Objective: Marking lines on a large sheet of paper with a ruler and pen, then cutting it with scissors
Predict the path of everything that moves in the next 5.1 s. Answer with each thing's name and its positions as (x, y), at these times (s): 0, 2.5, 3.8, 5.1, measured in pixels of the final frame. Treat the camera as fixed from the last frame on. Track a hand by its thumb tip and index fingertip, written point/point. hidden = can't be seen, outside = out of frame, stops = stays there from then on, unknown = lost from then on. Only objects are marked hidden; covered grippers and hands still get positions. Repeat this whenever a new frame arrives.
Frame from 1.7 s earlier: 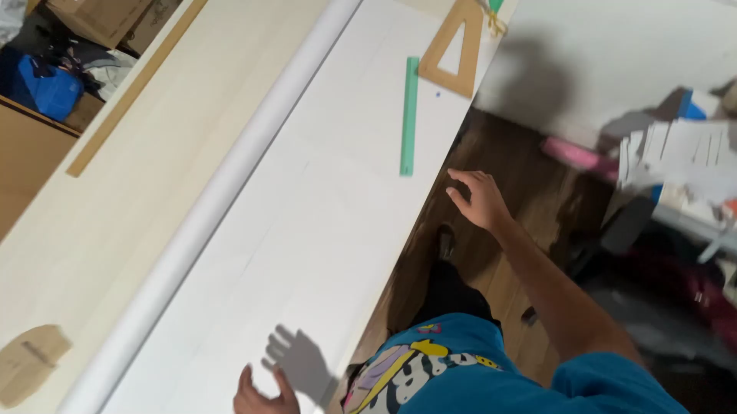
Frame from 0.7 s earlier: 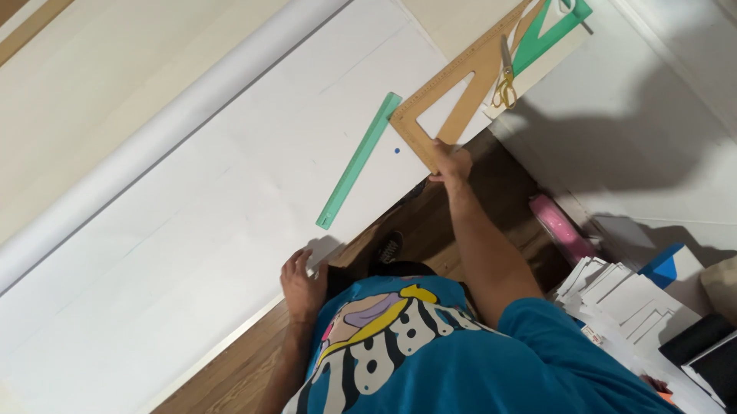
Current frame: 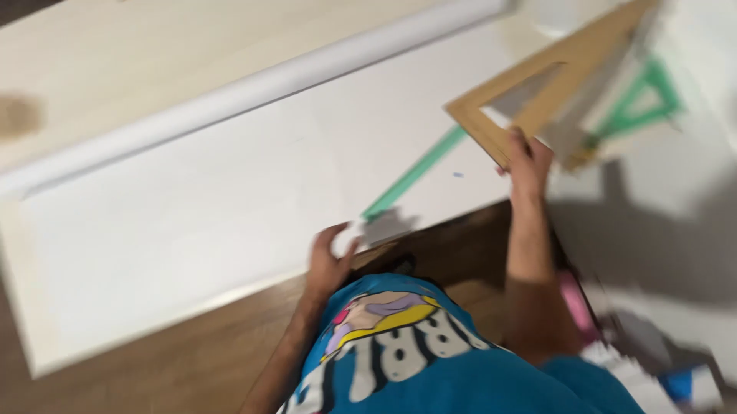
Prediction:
wooden set square: (536, 90) outside (33, 248) (35, 242)
small blue chalk piece: (458, 175) hidden (106, 256) (116, 258)
thin white scrap strip: (497, 116) (382, 132) hidden hidden
left hand: (358, 241)/(348, 224) outside (45, 220)/(40, 208) (78, 239)/(61, 217)
right hand: (512, 128)/(507, 146) (488, 163)/(486, 163) (124, 261)/(124, 260) (131, 264)/(132, 264)

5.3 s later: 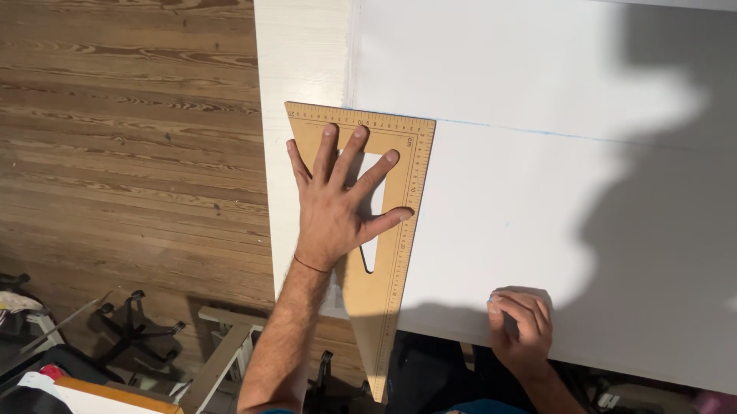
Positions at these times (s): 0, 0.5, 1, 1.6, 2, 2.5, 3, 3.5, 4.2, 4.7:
wooden set square: (368, 219) (375, 223) (375, 227) (374, 230) (372, 228) (369, 231) (369, 226) (370, 229) (370, 248) (408, 239)
small blue chalk piece: (492, 299) (493, 301) (494, 304) (499, 290) (472, 223) (436, 133) hidden hidden hidden hidden
left hand: (415, 215)/(396, 152) (421, 216)/(400, 154) (419, 218)/(400, 156) (419, 221)/(400, 160) (412, 218)/(398, 164) (402, 223)/(388, 170) (401, 224)/(385, 169) (403, 226)/(389, 172) (409, 250)/(384, 193) (470, 254)/(440, 186)
right hand: (494, 304)/(495, 304) (495, 303)/(497, 305) (496, 305)/(497, 304) (502, 300)/(504, 292) (479, 232)/(481, 225) (444, 133)/(439, 131) (440, 176)/(425, 179) (405, 347)/(399, 351) (570, 335)/(574, 331) (592, 351)/(585, 342)

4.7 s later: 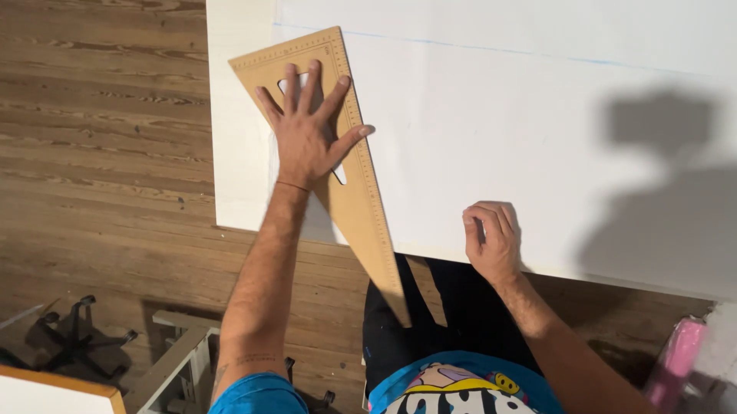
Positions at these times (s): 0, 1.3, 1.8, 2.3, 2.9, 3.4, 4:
wooden set square: (327, 144) (360, 145) (365, 146) (364, 142) (363, 142) (363, 141) (358, 145)
small blue chalk piece: hidden hidden hidden hidden hidden (467, 217) (423, 60)
left hand: (366, 129)/(340, 71) (369, 283)/(372, 303) (374, 283)/(376, 307) (375, 280)/(377, 302) (374, 281)/(373, 309) (357, 288)/(345, 286) (368, 177)/(393, 76)
right hand: (468, 215)/(466, 213) (466, 220)/(464, 218) (467, 217)/(467, 214) (467, 218)/(467, 215) (470, 215)/(466, 213) (468, 215)/(469, 210) (425, 63)/(424, 54)

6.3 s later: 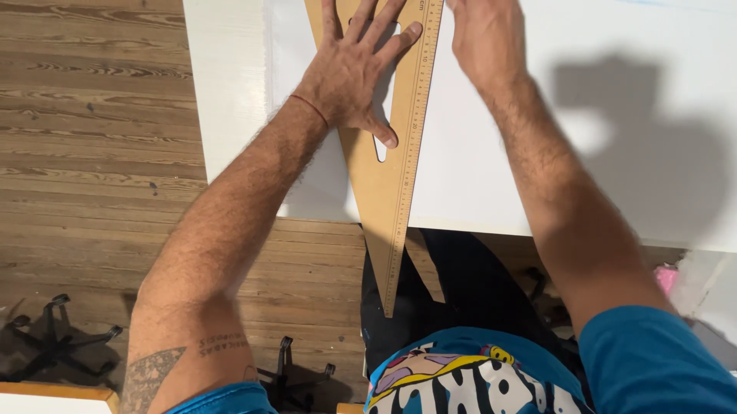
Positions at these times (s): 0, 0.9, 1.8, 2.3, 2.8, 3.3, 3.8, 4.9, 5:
wooden set square: (380, 106) (380, 107) (468, 109) (470, 113) (470, 110) (472, 109) (470, 111) (463, 113) (462, 114)
small blue chalk piece: hidden (466, 203) (559, 207) (555, 207) (555, 201) (554, 200) (569, 110) hidden hidden
left hand: (393, 148)/(418, 23) (399, 147)/(410, 27) (500, 145)/(519, 37) (503, 148)/(523, 43) (501, 148)/(521, 43) (501, 146)/(522, 41) (500, 145)/(522, 43) (490, 150)/(511, 46) (489, 151)/(510, 46)

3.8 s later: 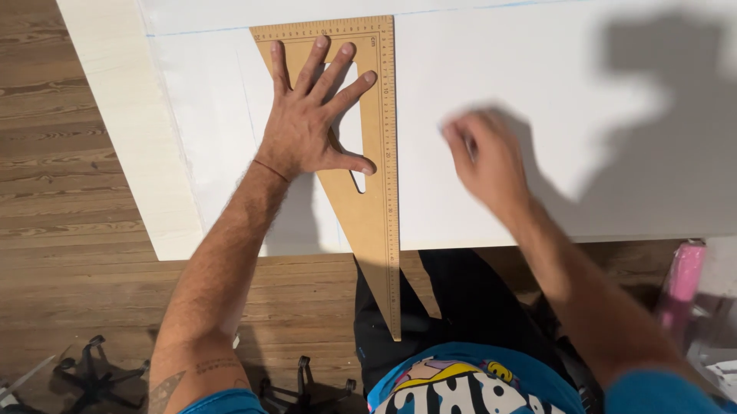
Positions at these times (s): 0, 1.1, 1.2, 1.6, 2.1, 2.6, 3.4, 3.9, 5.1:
wooden set square: (351, 143) (341, 147) (340, 148) (337, 152) (344, 159) (348, 152) (353, 151) (351, 154) (346, 150)
small blue chalk piece: (443, 129) hidden hidden hidden hidden (482, 250) (498, 203) (434, 70) hidden
left hand: (376, 175)/(374, 74) (366, 181)/(365, 79) (365, 182)/(365, 79) (360, 184)/(360, 84) (365, 186)/(364, 85) (373, 182)/(371, 82) (379, 182)/(373, 81) (378, 184)/(374, 83) (371, 184)/(368, 81)
right hand: (447, 133)/(450, 137) (414, 18)/(422, 32) (412, 28)/(415, 43) (406, 118)/(412, 131) (425, 299)/(425, 301) (481, 254)/(485, 254) (499, 208)/(497, 197) (441, 72)/(435, 64) (407, 199)/(404, 207)

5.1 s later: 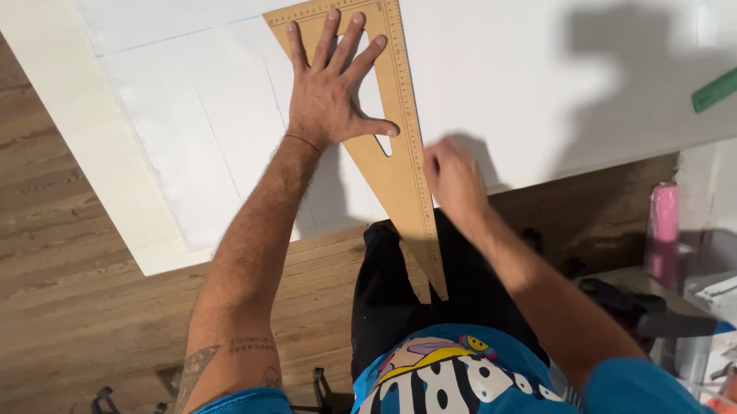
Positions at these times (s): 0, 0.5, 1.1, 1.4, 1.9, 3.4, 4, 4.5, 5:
wooden set square: (371, 109) (360, 118) (438, 108) (448, 102) (452, 95) (444, 90) (445, 106) (395, 146) (496, 104)
small blue chalk piece: hidden (516, 238) (549, 193) (565, 179) (569, 154) hidden hidden hidden (544, 252)
left hand: (400, 138)/(384, 38) (392, 145)/(370, 46) (467, 139)/(458, 40) (477, 131)/(467, 32) (480, 124)/(469, 26) (473, 119)/(459, 21) (474, 135)/(461, 35) (442, 175)/(416, 86) (555, 126)/(542, 31)
right hand: (430, 156)/(427, 165) (520, 244)/(516, 236) (552, 197)/(551, 193) (568, 183)/(568, 178) (573, 158)/(572, 153) outside (493, 216)/(490, 217) (489, 278)/(485, 273) (546, 257)/(544, 252)

